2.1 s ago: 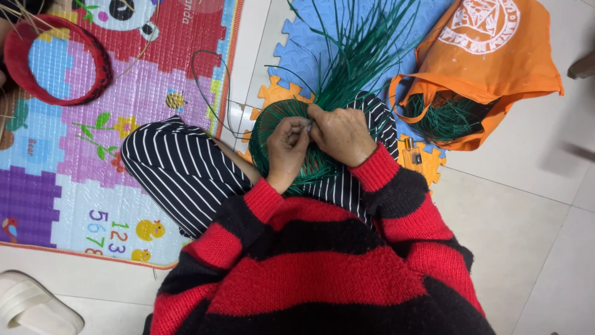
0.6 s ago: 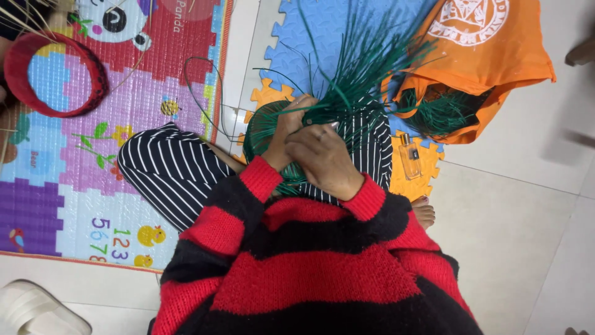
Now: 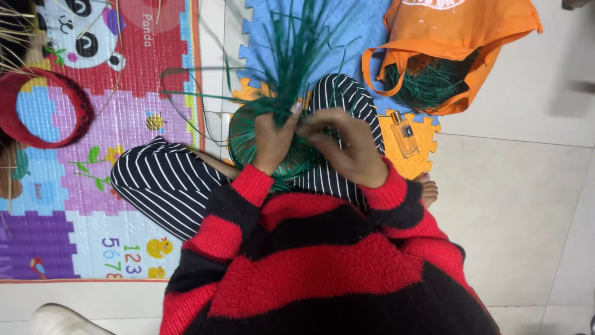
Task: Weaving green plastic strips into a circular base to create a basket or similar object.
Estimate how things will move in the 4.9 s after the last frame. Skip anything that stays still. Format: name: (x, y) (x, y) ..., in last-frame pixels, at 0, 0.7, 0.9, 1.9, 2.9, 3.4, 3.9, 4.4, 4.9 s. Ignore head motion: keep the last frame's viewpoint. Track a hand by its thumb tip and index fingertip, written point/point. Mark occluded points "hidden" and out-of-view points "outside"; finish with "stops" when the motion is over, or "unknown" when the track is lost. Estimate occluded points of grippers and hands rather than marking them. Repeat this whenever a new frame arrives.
green woven basket with loose strips: (273, 138) (281, 68) (288, 101) (279, 128) (276, 129) (275, 127) (271, 127) (275, 128) (263, 123)
left hand: (300, 109)/(295, 118) (77, 63)/(131, 91) (143, 91)/(182, 115) (205, 119)/(221, 131) (251, 125)/(247, 106) (248, 127)/(244, 107) (246, 126)/(241, 107) (297, 138)/(286, 109) (308, 125)/(299, 119)
right hand: (310, 139)/(305, 122) (250, 124)/(241, 108) (261, 121)/(243, 111) (306, 98)/(310, 103) (314, 120)/(309, 100) (387, 83)/(363, 34) (315, 120)/(299, 104) (424, 78)/(422, 49) (282, 163)/(278, 153)

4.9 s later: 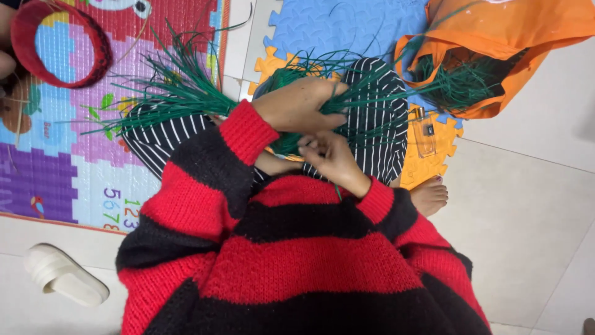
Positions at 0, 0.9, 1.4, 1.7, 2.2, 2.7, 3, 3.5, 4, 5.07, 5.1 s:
left hand: (340, 123)/(330, 114) (290, 134)/(286, 128) (289, 133)/(295, 125) (289, 136)/(293, 130) (292, 136)/(285, 136) (289, 139)/(285, 126) (289, 138)/(287, 129) (290, 138)/(286, 130) (288, 134)/(286, 132) (287, 125)/(289, 121) (290, 127)/(289, 122)
right hand: (302, 155)/(300, 144) (299, 128)/(297, 124) (299, 141)/(296, 140) (296, 111)/(293, 113) (295, 127)/(287, 121) (295, 138)/(292, 132) (300, 131)/(298, 134) (284, 129)/(286, 131) (305, 141)/(302, 132) (307, 130)/(306, 129) (308, 130)/(307, 129)

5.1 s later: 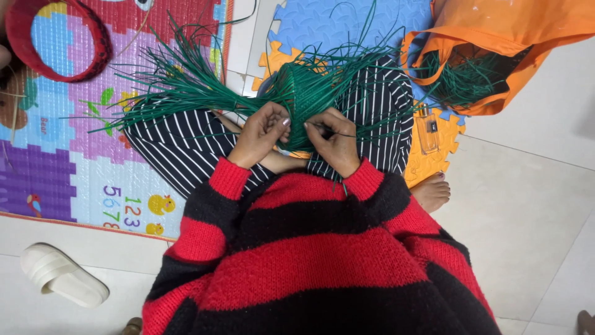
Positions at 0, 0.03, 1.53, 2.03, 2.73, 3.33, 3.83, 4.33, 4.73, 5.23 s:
left hand: (287, 121)/(289, 116) (290, 123)/(289, 117) (293, 132)/(298, 128) (290, 129)/(284, 126) (297, 132)/(291, 127) (296, 130)/(298, 124) (293, 126)/(286, 117) (293, 119)/(287, 120) (297, 129)/(287, 118) (296, 116)/(292, 110)
right hand: (307, 126)/(307, 125) (308, 126)/(307, 125) (313, 114)/(309, 114) (298, 122)/(291, 117) (317, 121)/(316, 115) (309, 137)/(307, 134) (280, 108)/(276, 109) (303, 128)/(301, 126) (308, 122)/(309, 120) (311, 123)/(311, 119)

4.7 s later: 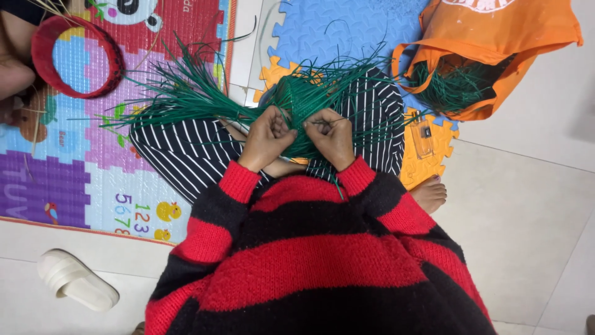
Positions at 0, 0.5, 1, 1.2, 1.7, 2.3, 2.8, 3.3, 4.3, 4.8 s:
left hand: (296, 134)/(286, 124) (294, 122)/(291, 116) (292, 134)/(291, 127) (293, 136)/(292, 128) (293, 137)/(289, 133) (292, 138)/(288, 131) (293, 136)/(287, 133) (294, 144)/(287, 129) (294, 126)/(287, 126) (290, 128)/(285, 124)
right hand: (307, 127)/(307, 125) (309, 129)/(309, 124) (307, 122)/(301, 113) (302, 123)/(304, 125) (299, 132)/(305, 138) (268, 108)/(274, 112) (300, 143)/(306, 131) (300, 130)/(306, 131) stops

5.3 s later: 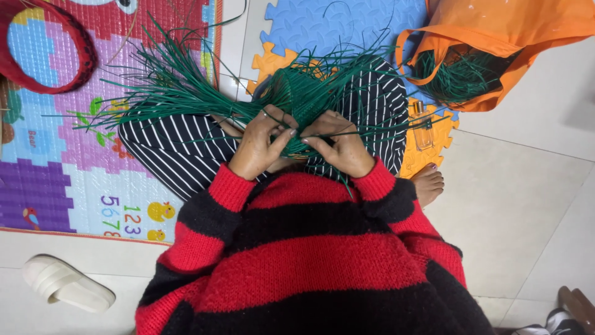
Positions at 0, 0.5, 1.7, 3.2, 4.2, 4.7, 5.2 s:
left hand: (293, 132)/(295, 126) (290, 135)/(290, 130) (297, 127)/(289, 123) (294, 129)/(298, 122) (300, 121)/(291, 123) stops
right hand: (303, 136)/(303, 137) (285, 106)/(286, 106) (305, 130)/(306, 128) (306, 137)/(305, 137) (303, 130)/(304, 122) (316, 116)/(317, 104) (303, 124)/(307, 118)

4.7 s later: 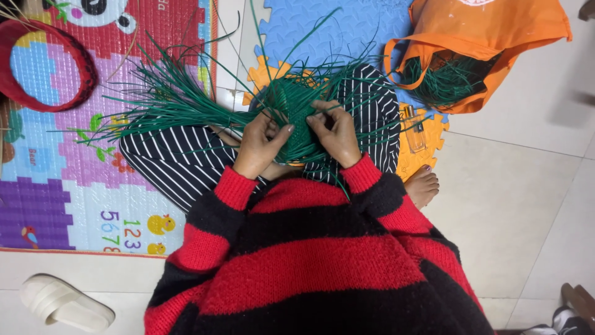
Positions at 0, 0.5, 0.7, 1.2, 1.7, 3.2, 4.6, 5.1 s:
left hand: (292, 128)/(283, 129) (292, 130)/(284, 128) (292, 131)/(290, 123) (290, 127)/(294, 125) (291, 126)/(286, 126) (292, 129)/(294, 122) (294, 124)/(285, 119) (292, 126)/(291, 121)
right hand: (309, 122)/(309, 111) (297, 130)/(300, 125) (304, 126)/(305, 123) (302, 108)/(301, 105) (294, 127)/(297, 123) (303, 133)/(306, 132) (313, 115)/(317, 117) (303, 120)/(306, 118)

